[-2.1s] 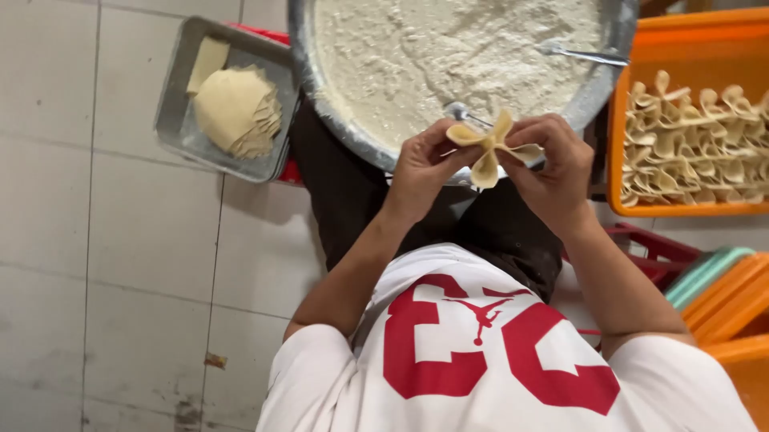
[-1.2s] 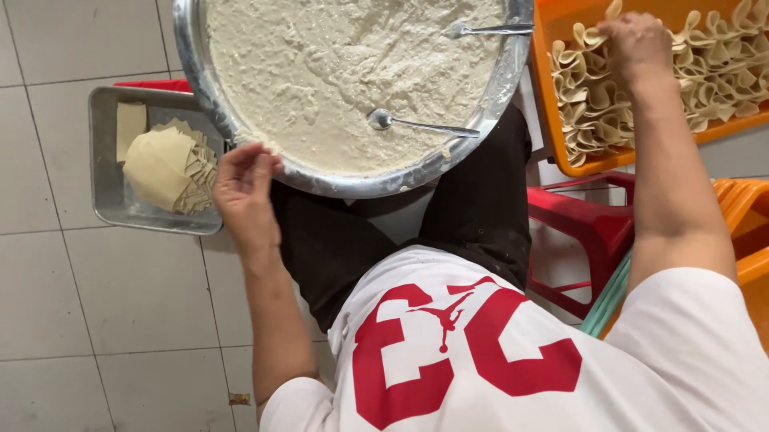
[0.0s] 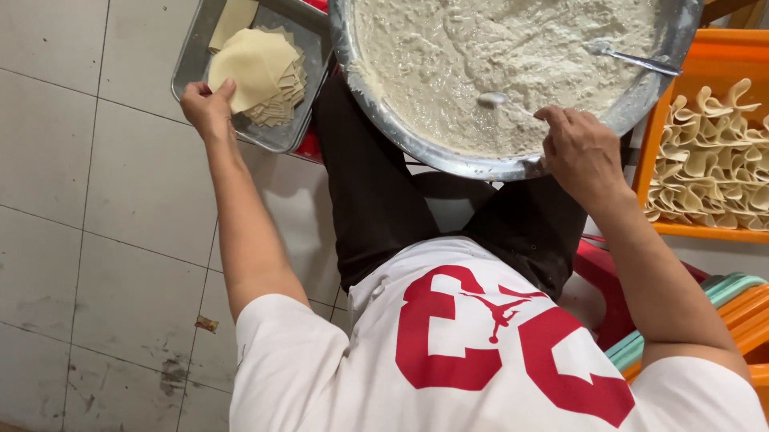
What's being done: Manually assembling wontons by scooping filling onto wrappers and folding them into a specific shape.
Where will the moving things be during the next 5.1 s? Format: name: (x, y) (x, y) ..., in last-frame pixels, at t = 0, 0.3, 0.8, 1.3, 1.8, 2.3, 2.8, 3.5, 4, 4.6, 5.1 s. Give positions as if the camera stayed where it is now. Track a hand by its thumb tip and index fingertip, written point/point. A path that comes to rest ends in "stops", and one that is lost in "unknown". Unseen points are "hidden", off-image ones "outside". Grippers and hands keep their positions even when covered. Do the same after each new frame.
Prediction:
metal spoon: (514, 109) (595, 79) (560, 99) (540, 99) (513, 99) (551, 111) stops
wonton wrapper: (246, 70) (233, 77) (371, 102) (486, 94) (458, 83) (500, 115) (508, 112) (546, 141) (600, 150) (749, 99) hidden
left hand: (230, 80)/(214, 90) (220, 80)/(211, 64) (353, 96)/(351, 75) (460, 76)/(479, 74) (418, 72)/(446, 68) (470, 88)/(496, 88) (503, 107)/(508, 98) (542, 142)/(534, 123) (568, 144)/(572, 124) (411, 71)/(403, 60) (242, 78)/(217, 68)
right hand: (558, 132)/(544, 116) (623, 105)/(611, 88) (600, 117)/(575, 103) (571, 130)/(555, 109) (550, 158)/(533, 127) (537, 133)/(545, 130) (566, 122)/(569, 119) (557, 142)/(566, 141) (619, 153)/(591, 155) (750, 105)/(747, 102) (622, 117)/(632, 120)

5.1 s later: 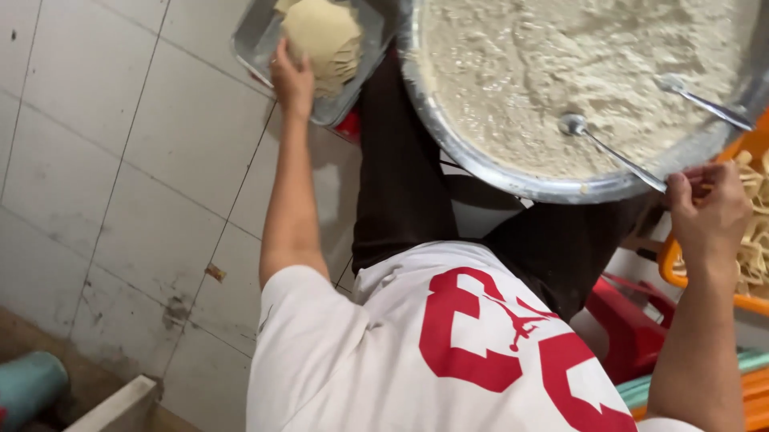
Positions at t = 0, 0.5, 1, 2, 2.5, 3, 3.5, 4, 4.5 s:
metal spoon: (613, 154) (587, 132) (605, 71) (604, 88) (560, 102) (621, 159) stops
wonton wrapper: (317, 26) (318, 29) (318, 29) (490, 69) (528, 88) (550, 94) (568, 124) (586, 128) (637, 151)
left hand: (304, 54)/(283, 39) (299, 35)/(282, 29) (283, 30)/(278, 31) (490, 64)/(486, 50) (494, 64)/(522, 70) (519, 70)/(541, 69) (524, 85)/(567, 101) (576, 123)/(589, 120) (599, 157)/(601, 141)
right hand: (681, 175)/(691, 180) (622, 160)/(603, 142) (638, 97)/(617, 82) (636, 118)/(618, 99) (592, 166)/(574, 127) (596, 158)/(631, 121) (605, 135)/(625, 142) (586, 172)/(617, 141) (631, 154)/(649, 146)

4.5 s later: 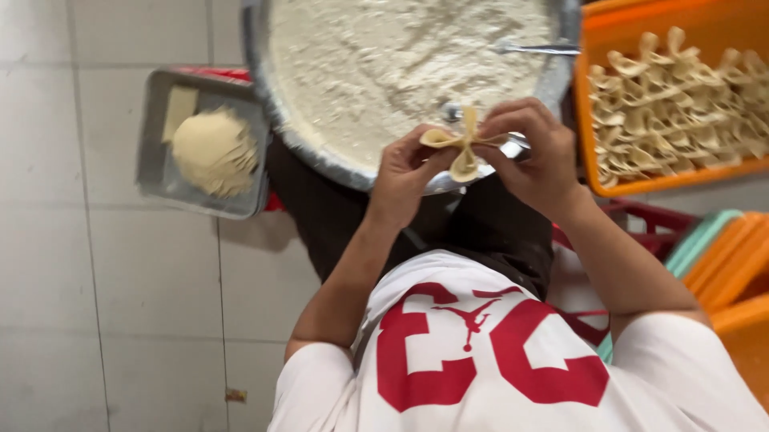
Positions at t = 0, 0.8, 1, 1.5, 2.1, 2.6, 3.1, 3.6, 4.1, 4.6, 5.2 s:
metal spoon: (505, 137) (505, 137) (505, 137) (468, 130) (444, 53) (429, 64) (412, 73) (390, 86) (409, 79) (384, 118) (430, 146)
wonton wrapper: (466, 143) (690, 49) hidden hidden hidden hidden hidden hidden hidden hidden hidden
wonton wrapper: (205, 144) (205, 144) (205, 144) (208, 140) (203, 141) (175, 138) (164, 168) (245, 158) (361, 108) (386, 113) (397, 124)
left hand: (459, 151)/(454, 138) (276, 122)/(272, 121) (203, 160)/(200, 154) (196, 156)/(178, 158) (177, 145)/(172, 149) (139, 154)/(140, 158) (154, 175)/(151, 155) (243, 168)/(226, 149) (331, 111)/(344, 107) (344, 111)/(369, 101) (352, 116)/(373, 84)
right hand: (472, 142)/(479, 132) (703, 74)/(687, 46) (700, 56)/(689, 26) (501, 144)/(505, 137) (490, 78)/(463, 64) (467, 79)/(451, 66) (452, 82)/(436, 71) (430, 90)/(410, 81) (469, 86)/(448, 74) (458, 141)/(429, 124) (455, 151)/(465, 121)

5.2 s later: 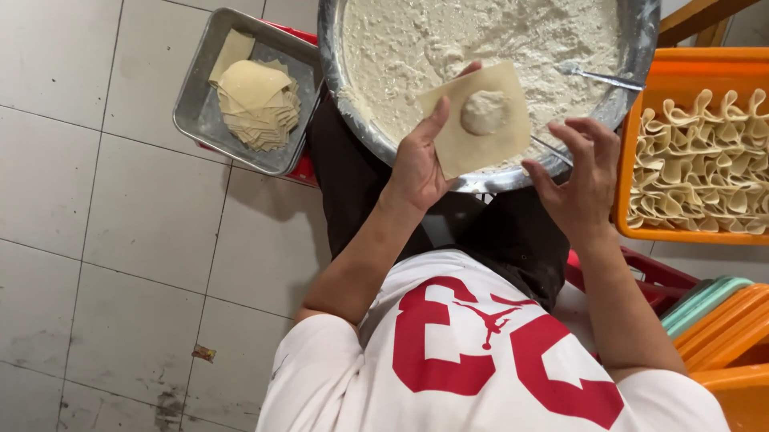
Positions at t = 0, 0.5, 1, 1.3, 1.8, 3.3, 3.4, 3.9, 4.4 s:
metal spoon: (550, 148) (550, 148) (550, 148) (550, 148) (550, 148) (510, 125) (499, 119) (496, 29) (484, 49)
wonton wrapper: (478, 119) (498, 123) (522, 143) (536, 141) (594, 139) hidden hidden hidden hidden
left hand: (445, 98)/(472, 73) (469, 118)/(493, 111) (518, 146)/(524, 136) (525, 144)/(521, 126) (553, 138)/(556, 115) (232, 93)/(215, 95) (234, 89)/(216, 88) (227, 75)/(213, 77) (234, 75)/(218, 74)
right hand: (527, 158)/(548, 131) (528, 137)/(549, 143) (529, 164)/(544, 146) (540, 156)/(553, 151) (618, 141)/(607, 141) (544, 149)/(532, 129) (550, 139)/(530, 126) (537, 68)/(522, 49) (523, 83)/(502, 59)

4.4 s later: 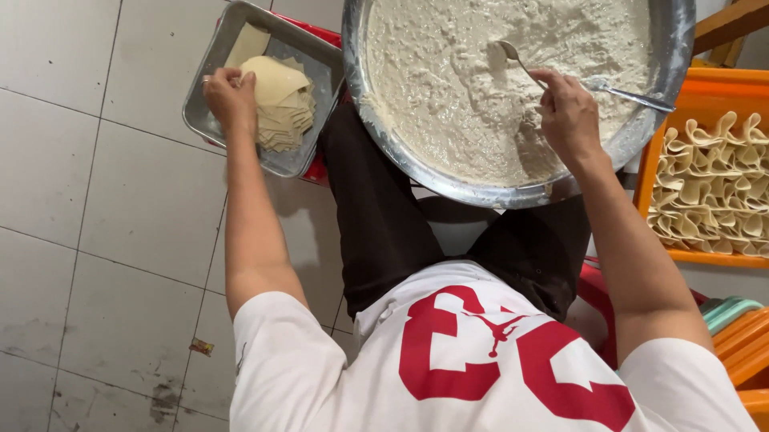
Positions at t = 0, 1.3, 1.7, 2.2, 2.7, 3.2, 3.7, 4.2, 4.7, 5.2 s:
metal spoon: (521, 64) (551, 92) (536, 114) (521, 115) (567, 154) stops
wonton wrapper: (272, 79) (289, 84) (482, 102) (466, 97) (517, 141) (530, 131) (561, 143) (624, 160) hidden hidden
left hand: (249, 71)/(232, 70) (281, 83)/(288, 64) (460, 83)/(472, 85) (440, 85)/(457, 82) (492, 122)/(512, 121) (528, 129)/(534, 116) (558, 150)/(552, 124) (603, 154)/(608, 125) (399, 79)/(393, 72) (236, 110)/(216, 103)
right hand: (554, 97)/(534, 71) (578, 114)/(560, 99) (573, 139)/(555, 125) (561, 173)/(546, 140) (558, 154)/(570, 151) (589, 149)/(595, 142) (573, 173)/(586, 167) (651, 167)/(637, 162) outside (695, 114)/(686, 112)

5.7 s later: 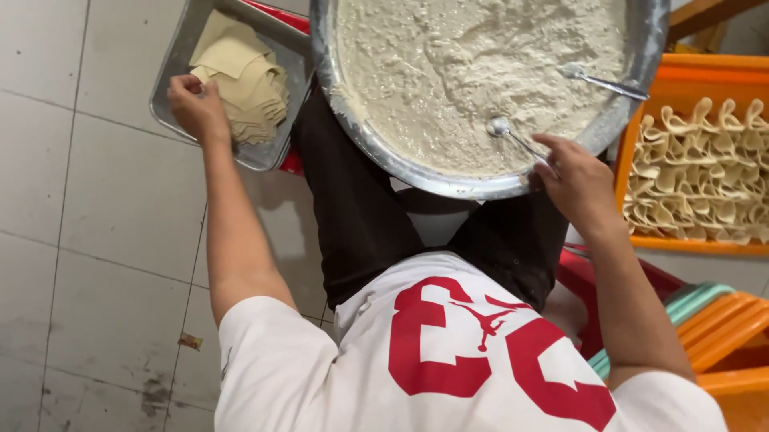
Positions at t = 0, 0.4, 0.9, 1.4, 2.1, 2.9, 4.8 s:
metal spoon: (520, 142) (566, 57) (529, 53) (511, 83) (480, 108) hidden (545, 133)
wonton wrapper: (226, 56) (201, 78) (244, 98) (372, 97) (426, 91) (491, 121) hidden
left hand: (211, 84)/(197, 82) (173, 78)/(173, 82) (218, 104)/(220, 83) (356, 97)/(358, 86) (400, 84)/(415, 79) (446, 107)/(482, 107) (377, 73)/(374, 69)
right hand: (541, 165)/(537, 139) (597, 84)/(582, 73) (557, 81)/(543, 69) (538, 99)/(519, 89) (517, 161)/(502, 130) (517, 129)/(541, 130) outside

